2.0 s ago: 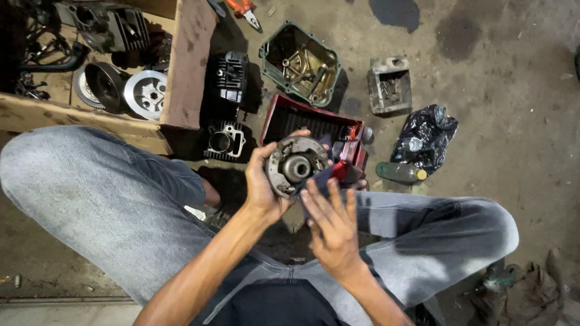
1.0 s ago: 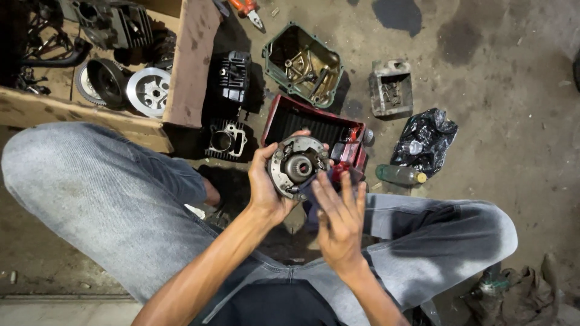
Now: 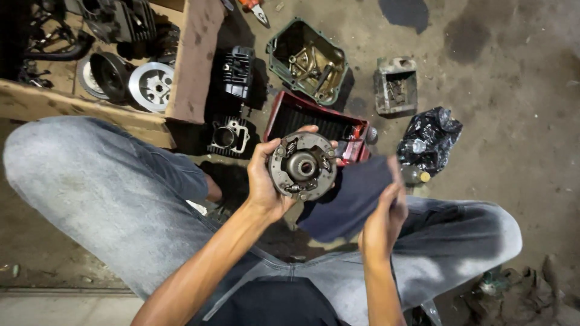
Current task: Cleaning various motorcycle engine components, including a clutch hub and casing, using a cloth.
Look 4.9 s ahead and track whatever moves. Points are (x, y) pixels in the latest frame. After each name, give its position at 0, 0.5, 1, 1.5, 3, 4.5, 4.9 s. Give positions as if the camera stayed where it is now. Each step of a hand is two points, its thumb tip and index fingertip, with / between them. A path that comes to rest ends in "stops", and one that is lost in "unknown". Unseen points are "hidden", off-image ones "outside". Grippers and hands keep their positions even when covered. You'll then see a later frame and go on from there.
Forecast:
round metal clutch assembly: (303, 166) (304, 169) (303, 170) (304, 174) (306, 168) (286, 154) (284, 159)
dark blue cloth: (346, 199) (345, 174) (352, 169) (340, 180) (321, 203) (316, 212) (293, 192)
left hand: (275, 140)/(314, 124) (278, 147)/(312, 130) (278, 146)/(311, 131) (283, 149)/(313, 134) (280, 146)/(315, 132) (253, 144)/(282, 116) (254, 149)/(278, 123)
right hand: (392, 181)/(392, 162) (357, 167)/(345, 156) (338, 170)/(346, 164) (339, 175)/(333, 172) (316, 202)/(321, 188) (345, 199)/(349, 187) (289, 189)/(289, 178)

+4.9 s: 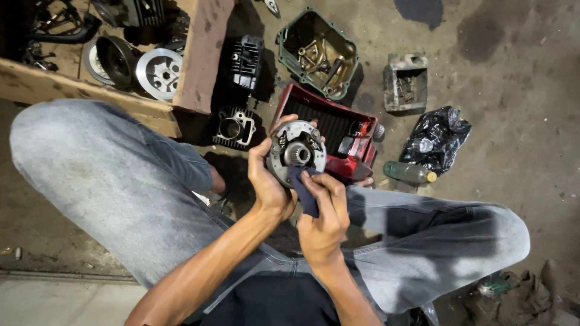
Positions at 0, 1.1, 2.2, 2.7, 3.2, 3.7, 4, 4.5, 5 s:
round metal clutch assembly: (296, 154) (306, 159) (310, 162) (310, 161) (317, 174) (312, 183) (317, 183) (314, 184) (323, 179)
dark blue cloth: (304, 188) (330, 192) (341, 219) (295, 199) (399, 173) (339, 171) (342, 164) (337, 172) (389, 174)
left hand: (266, 142)/(292, 116) (277, 142)/(311, 119) (281, 141)/(318, 123) (282, 146)/(316, 127) (291, 150)/(331, 136) (291, 160)/(306, 164) (302, 158)/(325, 144) (301, 157)/(325, 150) (300, 153)/(340, 137)
right hand: (301, 185)/(302, 174) (327, 187)/(328, 181) (382, 210)/(383, 196) (288, 230)/(285, 194) (400, 191)/(423, 176) (322, 187)/(311, 161) (340, 185)/(323, 165) (321, 193)/(316, 167) (430, 192)/(404, 180)

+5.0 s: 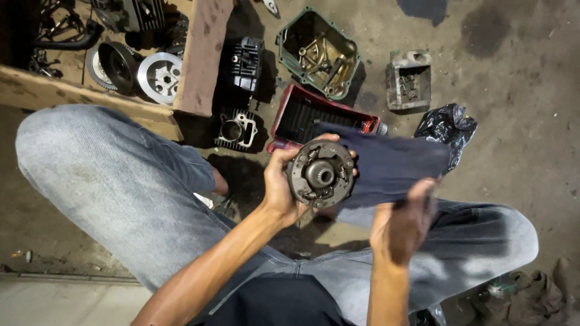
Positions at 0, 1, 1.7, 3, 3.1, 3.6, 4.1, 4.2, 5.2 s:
round metal clutch assembly: (321, 174) (316, 178) (309, 161) (312, 169) (314, 169) (306, 168) (305, 162) stops
dark blue cloth: (388, 168) (336, 158) (315, 177) (331, 163) (360, 170) (321, 168) (330, 195) (343, 194) (319, 205)
left hand: (296, 148)/(337, 132) (302, 157)/(332, 136) (293, 148)/(324, 130) (293, 143)/(327, 131) (294, 143)/(329, 131) (288, 143)/(317, 130) (285, 142)/(313, 123) (281, 139)/(311, 120) (301, 163)/(316, 128)
right hand: (429, 184)/(404, 173) (339, 182)/(334, 172) (329, 186)/(315, 166) (341, 176)/(338, 170) (370, 166)/(370, 157) (326, 188)/(320, 171) (343, 174)/(344, 159) (361, 169)/(359, 159) (311, 192)/(309, 180)

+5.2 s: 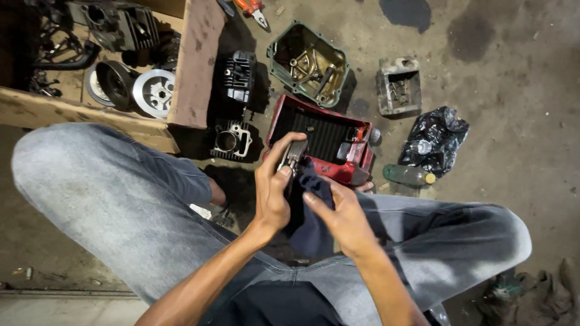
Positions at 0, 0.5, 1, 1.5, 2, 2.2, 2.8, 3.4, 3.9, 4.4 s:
round metal clutch assembly: (292, 165) (291, 167) (294, 173) (284, 177) (296, 182) (300, 179) (297, 175) (290, 174) (298, 175) (291, 168)
dark blue cloth: (310, 210) (332, 189) (360, 169) (302, 182) (314, 199) (332, 186) (292, 185) (306, 167) (362, 163) (316, 201)
left hand: (288, 170)/(303, 135) (272, 151)/(301, 131) (273, 147)/(307, 139) (279, 145)/(293, 155) (299, 156)/(318, 150) (289, 152)/(316, 146) (286, 157)/(309, 148) (275, 146)/(301, 138) (275, 152)/(314, 141) (262, 147)/(303, 131)
right hand: (302, 198)/(299, 186) (333, 185)/(328, 177) (350, 175)/(351, 168) (312, 208)/(299, 189) (322, 191)/(317, 184) (333, 189)/(334, 171) (299, 188)/(295, 180) (301, 189)/(305, 163) (382, 178)/(381, 177) (340, 222)/(333, 207)

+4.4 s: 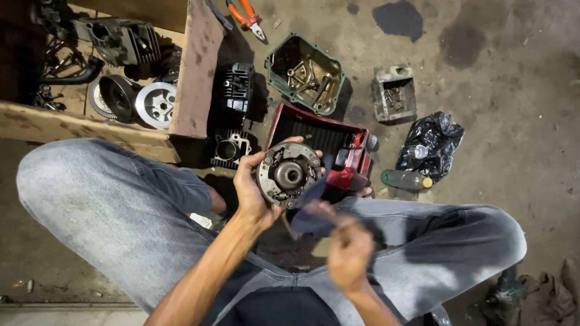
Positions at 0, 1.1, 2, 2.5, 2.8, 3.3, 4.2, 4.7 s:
dark blue cloth: (314, 206) (304, 172) (357, 185) (305, 187) (302, 184) (313, 199) (287, 224) (302, 227)
left hand: (261, 155)/(300, 139) (266, 157)/(284, 162) (271, 156)/(307, 144) (260, 158)/(294, 140) (259, 162)/(288, 144) (255, 155)/(275, 134) (259, 174)/(279, 141) (268, 174)/(299, 143)
right hand: (338, 227)/(330, 213) (290, 210)/(271, 199) (387, 185)/(379, 183) (301, 214)/(295, 198) (292, 212)/(279, 198) (333, 188)/(329, 173) (307, 197)/(291, 184) (322, 194)/(310, 182)

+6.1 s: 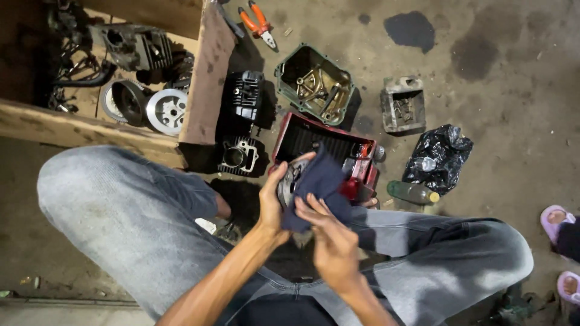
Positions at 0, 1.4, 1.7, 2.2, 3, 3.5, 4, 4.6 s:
round metal clutch assembly: (295, 184) (292, 189) (289, 190) (297, 192) (283, 186) (287, 182) (277, 173) (276, 174)
dark blue cloth: (319, 188) (319, 181) (313, 176) (315, 174) (305, 183) (312, 180) (354, 188) (324, 219)
left hand: (283, 167)/(308, 155) (284, 169)/(302, 176) (283, 167)/(299, 180) (276, 166)/(296, 171) (262, 163)/(282, 161) (263, 166)/(286, 157) (248, 162)/(284, 144) (247, 163)/(276, 144)
right hand: (314, 220)/(303, 209) (311, 198)/(300, 197) (314, 203)/(303, 203) (325, 197)/(316, 196) (308, 229)/(303, 226) (324, 212)/(324, 205) (388, 199)/(391, 201) (352, 216)/(349, 207)

